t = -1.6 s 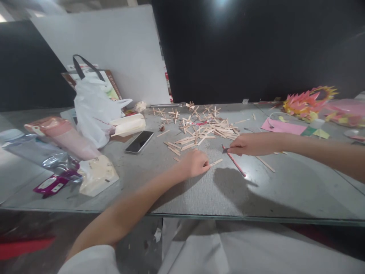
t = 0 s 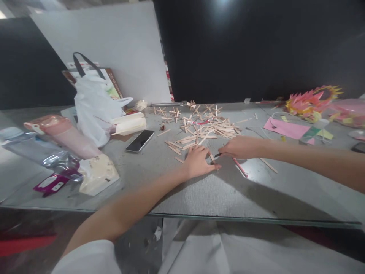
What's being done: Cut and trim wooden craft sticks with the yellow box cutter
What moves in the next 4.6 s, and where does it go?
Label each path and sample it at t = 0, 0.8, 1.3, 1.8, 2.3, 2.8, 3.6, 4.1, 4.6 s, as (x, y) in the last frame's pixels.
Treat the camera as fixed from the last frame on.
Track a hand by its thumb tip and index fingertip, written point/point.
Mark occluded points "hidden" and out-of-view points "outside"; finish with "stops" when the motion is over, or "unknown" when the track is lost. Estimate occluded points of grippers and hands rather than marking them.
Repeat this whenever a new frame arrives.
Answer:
yellow and black box cutter: (233, 152) (232, 153) (231, 150) (231, 144) (228, 146) (233, 149) (234, 147) (234, 147) (237, 151)
left hand: (206, 169)/(193, 158) (206, 173)/(195, 158) (205, 172)/(195, 158) (207, 172)/(195, 159) (204, 173)/(195, 155) (206, 170)/(193, 164) (204, 176)/(198, 163) stops
right hand: (206, 155)/(209, 157) (204, 157)/(207, 157) (210, 155)/(208, 157) (208, 156)/(207, 158) (203, 159)/(203, 161) (207, 161)/(207, 162) (210, 163)/(208, 162) (209, 162)/(206, 162) unknown

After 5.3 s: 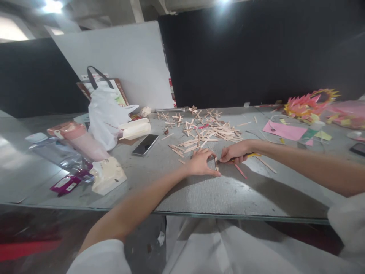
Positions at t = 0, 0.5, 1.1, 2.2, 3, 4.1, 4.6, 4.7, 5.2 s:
yellow and black box cutter: (240, 158) (247, 153) (244, 151) (233, 154) (233, 154) (234, 153) (241, 145) (243, 146) (233, 153)
wooden craft stick: (217, 165) (218, 168) (216, 159) (216, 158) (217, 157) (217, 157) (214, 156) (217, 157) (206, 148)
left hand: (205, 177)/(199, 159) (198, 164)/(197, 162) (197, 163)/(198, 158) (201, 167)/(201, 159) (201, 166)/(202, 157) (201, 167)/(200, 156) (203, 163)/(196, 161) (197, 161)/(195, 164) (194, 145)/(194, 151)
right hand: (203, 164)/(215, 162) (208, 155)/(222, 154) (211, 153)/(223, 158) (204, 157)/(210, 159) (210, 157)/(211, 160) (206, 156)/(210, 159) (209, 143)/(213, 148) (209, 143)/(214, 149) (207, 147)/(209, 152)

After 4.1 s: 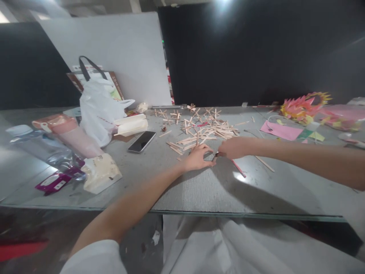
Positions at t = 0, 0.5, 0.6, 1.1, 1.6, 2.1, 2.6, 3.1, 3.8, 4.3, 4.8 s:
yellow and black box cutter: (233, 151) (240, 144) (242, 145) (233, 151) (233, 166) (234, 171) (236, 173) (233, 172) (234, 171) (235, 172) (238, 169)
wooden craft stick: (216, 156) (213, 155) (216, 156) (206, 146) (215, 142) (215, 142) (215, 144) (215, 144) (216, 144) (215, 143) (205, 148)
left hand: (200, 166)/(198, 155) (201, 162)/(194, 159) (196, 159)/(194, 163) (193, 144)/(193, 149) (200, 146)/(196, 148) (198, 149)/(195, 150) (196, 152)/(195, 154) (199, 150)/(198, 157) (198, 148)/(198, 156) (199, 148)/(200, 140) (191, 151)/(191, 143)
right hand: (205, 155)/(208, 157) (208, 141)/(212, 147) (208, 142)/(213, 147) (207, 145)/(208, 150) (204, 151)/(209, 160) (204, 152)/(204, 160) (202, 151)/(203, 159) (201, 151)/(201, 159) (202, 149)/(203, 157) (203, 148)/(204, 157) (205, 149)/(206, 158)

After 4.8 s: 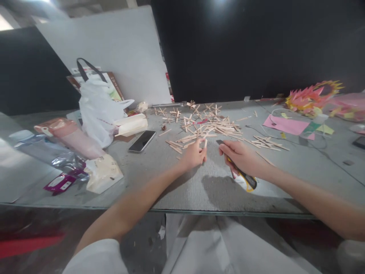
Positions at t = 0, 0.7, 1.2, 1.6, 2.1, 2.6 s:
yellow and black box cutter: (238, 167) (232, 155) (227, 153) (227, 153) (223, 151) (221, 151)
wooden craft stick: (205, 145) (211, 157) stops
left hand: (191, 148)/(191, 140) (196, 167)/(197, 154) (196, 168)/(197, 155) stops
right hand: (204, 147)/(205, 156) (204, 155)/(207, 157) stops

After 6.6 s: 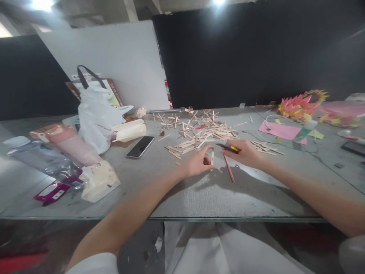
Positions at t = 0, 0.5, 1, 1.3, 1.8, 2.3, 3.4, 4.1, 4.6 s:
yellow and black box cutter: (232, 149) (227, 160) (228, 158) (226, 158) (229, 151) (229, 157) (236, 172) (238, 175) (235, 176)
wooden craft stick: (212, 157) (213, 151) (214, 151) (213, 150) (211, 149) (209, 149) (213, 149) stops
left hand: (200, 169)/(199, 151) (205, 163)/(197, 145) (203, 164)/(199, 145) (202, 163)/(197, 144) (200, 156)/(192, 138) (201, 154)/(192, 139) (203, 158)/(195, 141) (198, 160)/(198, 143) (199, 158)/(199, 141)
right hand: (205, 150)/(213, 155) (205, 159)/(198, 157) (204, 158)/(200, 157) (201, 157)/(200, 158) (203, 151)/(213, 157) (204, 153)/(202, 158) (204, 158)/(207, 166) stops

